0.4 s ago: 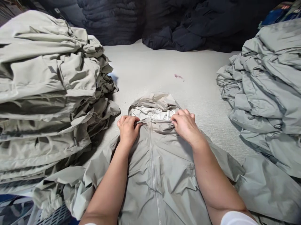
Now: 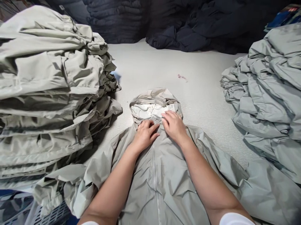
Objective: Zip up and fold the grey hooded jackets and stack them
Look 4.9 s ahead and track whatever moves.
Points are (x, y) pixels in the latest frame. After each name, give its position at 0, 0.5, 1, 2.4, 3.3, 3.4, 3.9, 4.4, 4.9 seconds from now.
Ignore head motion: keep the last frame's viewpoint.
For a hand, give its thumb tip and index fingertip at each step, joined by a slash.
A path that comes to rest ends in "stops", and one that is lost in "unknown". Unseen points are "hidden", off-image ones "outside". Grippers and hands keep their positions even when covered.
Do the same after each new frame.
grey hooded zip jacket: (157, 174) (160, 164) (161, 153) (162, 156) (163, 152) (162, 156) (161, 151) (161, 155) (161, 155)
left hand: (158, 133)/(160, 125) (162, 125)/(162, 116) (163, 121)/(162, 112) (159, 117)/(152, 108) (163, 104)/(158, 97) (163, 105)/(157, 97) (136, 157)/(135, 141) (126, 165)/(125, 148) (136, 175)/(133, 156)
right hand: (165, 117)/(163, 113) (158, 111)/(158, 105) (163, 93)/(161, 90) (168, 114)/(170, 105) (170, 119)/(171, 111) (170, 119)/(171, 110) (168, 120)/(169, 111) (187, 150)/(186, 137) (179, 172)/(178, 155)

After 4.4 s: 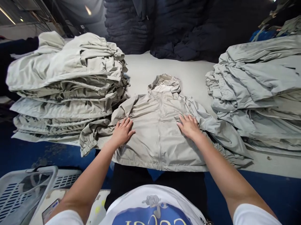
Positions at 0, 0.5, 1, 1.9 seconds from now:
left hand: (135, 131)/(134, 121) (142, 137)/(140, 127) (163, 143)/(163, 132) (159, 138)/(160, 129)
right hand: (178, 123)/(178, 116) (172, 135)/(172, 128) (191, 137)/(189, 132) (181, 145)/(171, 136)

